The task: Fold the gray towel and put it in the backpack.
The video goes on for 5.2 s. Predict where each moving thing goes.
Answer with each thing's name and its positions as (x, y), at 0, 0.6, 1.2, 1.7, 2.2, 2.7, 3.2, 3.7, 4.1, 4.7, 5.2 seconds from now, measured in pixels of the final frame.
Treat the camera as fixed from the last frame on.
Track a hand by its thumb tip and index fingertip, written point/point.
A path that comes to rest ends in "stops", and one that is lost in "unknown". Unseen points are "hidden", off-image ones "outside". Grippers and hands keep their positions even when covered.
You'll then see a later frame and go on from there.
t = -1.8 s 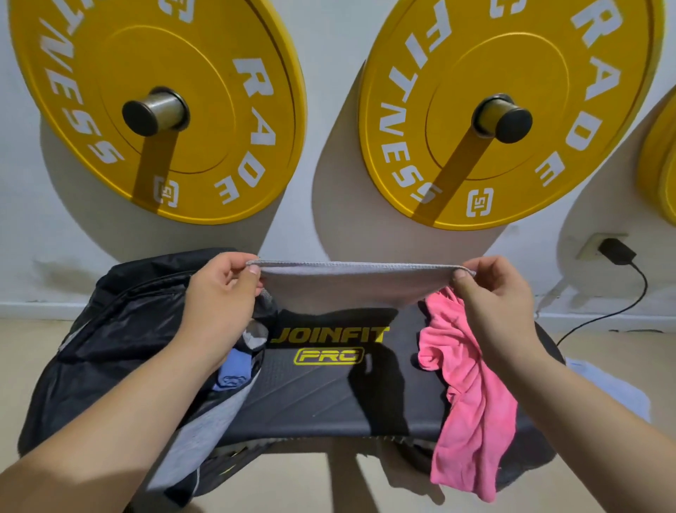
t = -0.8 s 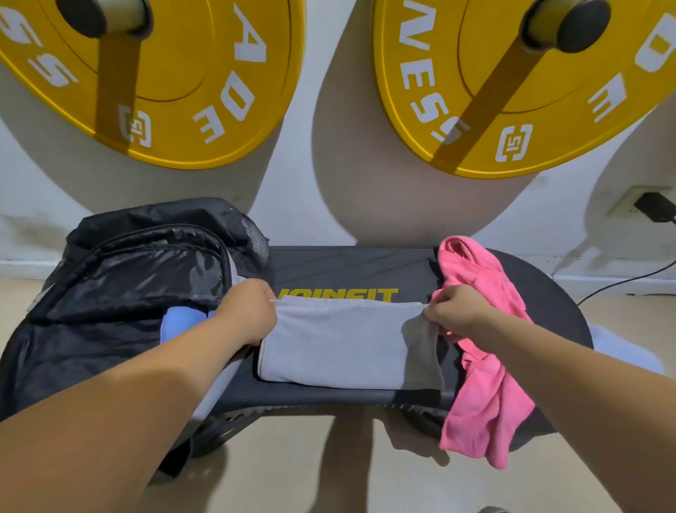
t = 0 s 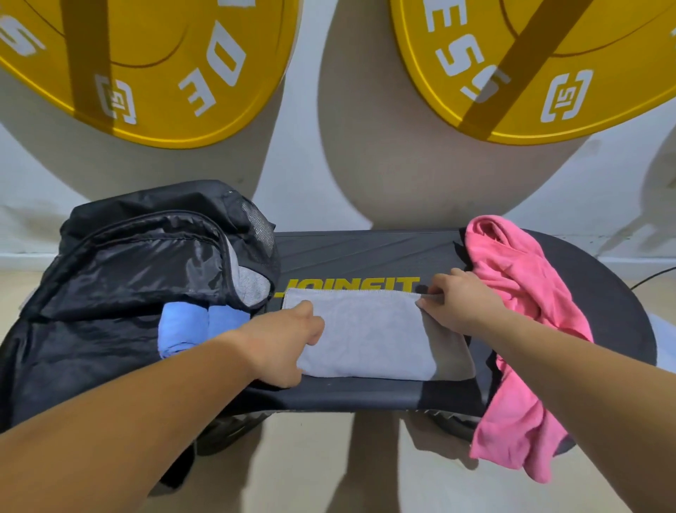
gray towel: (375, 335) (380, 327) (358, 313) (356, 311) (351, 304) (350, 310) (351, 311) (350, 307) (348, 315) (349, 312) (346, 317)
left hand: (291, 368)/(306, 346) (308, 295)/(315, 287) (311, 276)/(315, 261) (345, 397)/(342, 380) (325, 363)/(320, 363) (330, 373)/(334, 370) (310, 367)/(317, 369) (313, 363)/(326, 359) (306, 352)/(309, 351) (320, 365)/(322, 361) (316, 346)/(317, 345)
right hand: (420, 298)/(432, 296) (426, 337)/(448, 342) (398, 329)/(414, 347) (385, 375)/(404, 370) (367, 374)/(373, 359) (377, 361)/(387, 367) (378, 351)/(387, 352) (382, 374)/(385, 361) (374, 341)/(392, 345) (372, 368)/(382, 356) (369, 334)/(380, 337)

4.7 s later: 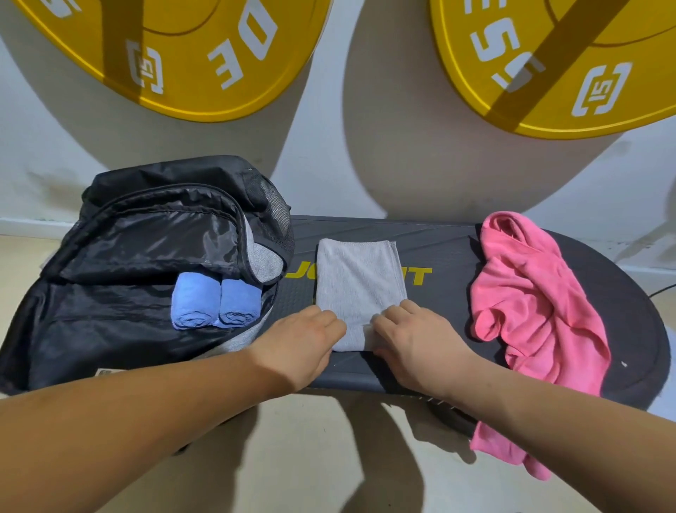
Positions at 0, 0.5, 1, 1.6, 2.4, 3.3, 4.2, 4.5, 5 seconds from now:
gray towel: (360, 295) (357, 300) (356, 293) (355, 306) (350, 319) (359, 299) (248, 266) (75, 294) (138, 307)
left hand: (328, 344)/(330, 341) (326, 326)/(326, 325) (333, 343)/(335, 330) (320, 314)/(309, 308) (327, 318)/(331, 316) (339, 315)/(324, 298) (228, 277)/(211, 284) (58, 303)/(36, 313) (133, 337)/(128, 307)
right hand: (379, 352)/(390, 341) (379, 318)/(390, 322) (370, 332)/(388, 325) (376, 308)/(388, 317) (370, 327)/(376, 311) (365, 307)/(404, 281) (246, 241)/(266, 274) (178, 277)/(198, 264) (193, 260)/(205, 252)

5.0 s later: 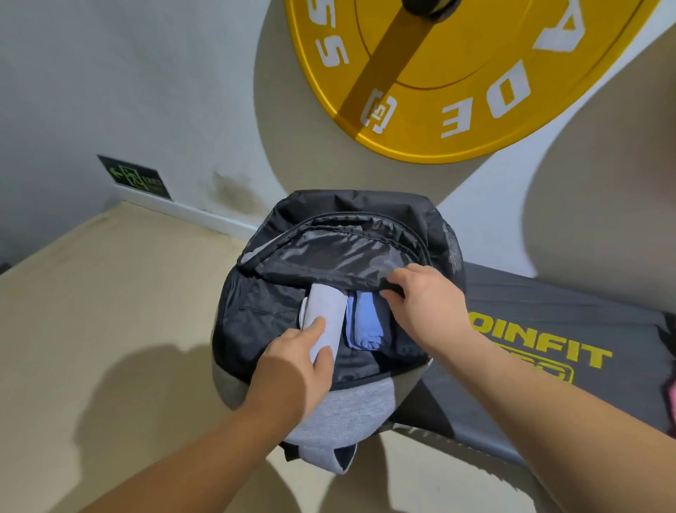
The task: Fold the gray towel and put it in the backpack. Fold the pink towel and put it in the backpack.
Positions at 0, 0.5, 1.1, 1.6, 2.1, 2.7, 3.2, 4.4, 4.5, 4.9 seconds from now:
gray towel: (325, 317) (340, 312) (330, 318) stops
pink towel: (672, 400) (672, 400) (672, 400) (637, 460) (651, 452) (503, 377) (536, 392) (560, 409) (567, 422) (500, 393)
left hand: (328, 347)/(320, 316) (341, 304)/(334, 285) (519, 309)/(529, 316) outside outside outside outside outside outside (656, 324)/(666, 313)
right hand: (386, 287)/(392, 282) (380, 285)/(380, 274) (540, 310)/(530, 307) outside outside outside outside outside outside outside

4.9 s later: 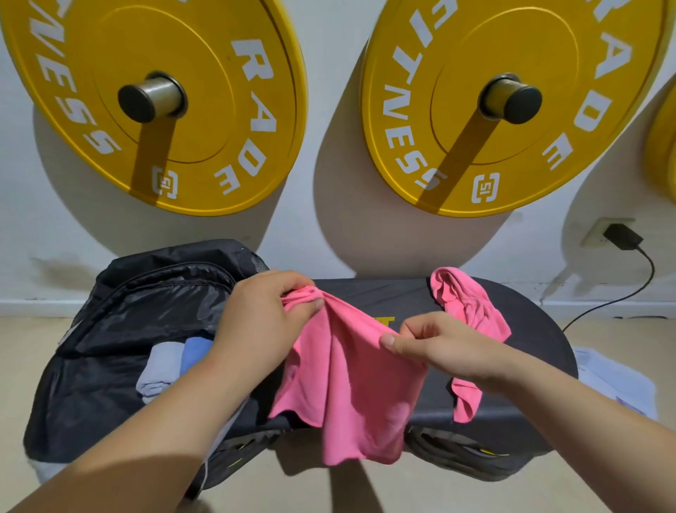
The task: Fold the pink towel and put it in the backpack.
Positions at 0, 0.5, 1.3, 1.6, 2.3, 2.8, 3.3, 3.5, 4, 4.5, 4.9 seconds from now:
pink towel: (349, 376) (377, 373) (366, 377) (367, 378) (359, 380) (354, 387) (325, 357) (324, 350) (343, 349) (347, 352) (360, 331)
left hand: (316, 303)/(317, 295) (351, 315)/(351, 318) (351, 306)/(365, 306) (348, 303)/(365, 304) (349, 303)/(370, 305) (357, 316)/(368, 315) (298, 256)/(311, 257) (270, 257)/(283, 259) (261, 281)/(274, 281) (260, 288)/(272, 290) (268, 268)/(282, 268)
right hand: (380, 341)/(413, 356) (369, 306)/(374, 321) (371, 330)/(364, 299) (374, 309)/(360, 299) (368, 308)/(377, 319) (368, 305)/(378, 314) (399, 360)/(400, 366) (422, 357)/(412, 353) (438, 336)/(440, 304) (434, 304)/(447, 308) (475, 262)/(486, 276)

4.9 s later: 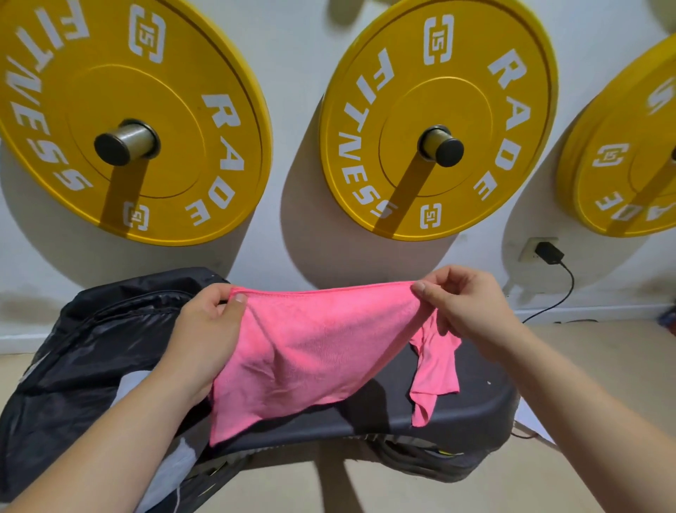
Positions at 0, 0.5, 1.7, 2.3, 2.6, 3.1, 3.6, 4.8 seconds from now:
pink towel: (315, 347) (328, 356) (327, 373) (328, 374) (328, 369) (335, 363) (331, 364) (312, 360)
left hand: (238, 295)/(251, 295) (239, 303)/(248, 298) (250, 355)/(250, 364) (277, 366)/(272, 351) (278, 351)/(276, 351) (305, 297)/(301, 276) (295, 346)/(295, 334) (288, 417)/(295, 408)
right hand: (414, 284)/(423, 295) (407, 290)/(413, 301) (381, 333)/(387, 335) (367, 345)/(371, 342) (373, 343)/(371, 337) (371, 383)/(380, 395) (361, 381)/(377, 392) (308, 390)/(325, 387)

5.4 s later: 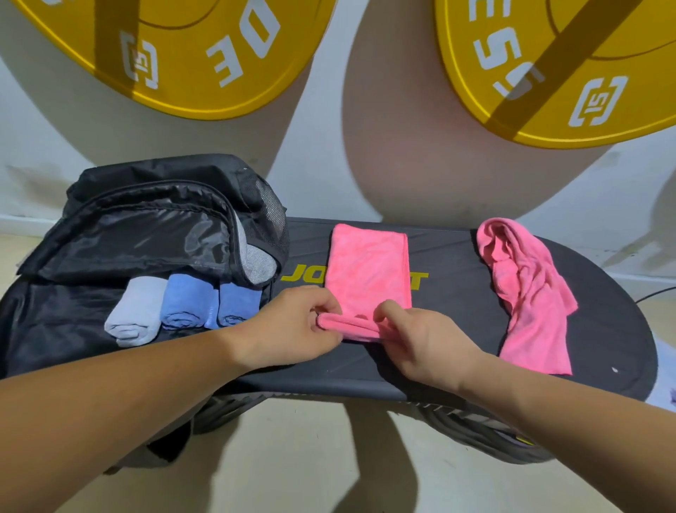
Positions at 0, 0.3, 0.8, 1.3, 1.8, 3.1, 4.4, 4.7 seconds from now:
pink towel: (368, 283) (367, 289) (367, 301) (369, 298) (365, 307) (364, 310) (359, 314) (366, 322)
left hand: (332, 332)/(337, 323) (335, 343)/(332, 346) (330, 344)/(331, 343) (315, 367)/(334, 366) (320, 352)/(330, 350) (336, 331)/(333, 335) (335, 360)/(335, 346) (342, 333)/(350, 323)
right hand: (384, 341)/(384, 323) (392, 339)/(406, 346) (385, 336)/(400, 343) (400, 358)/(399, 354) (403, 356)/(410, 364) (382, 335)/(398, 336) (373, 341)/(381, 330) (381, 337)/(382, 315)

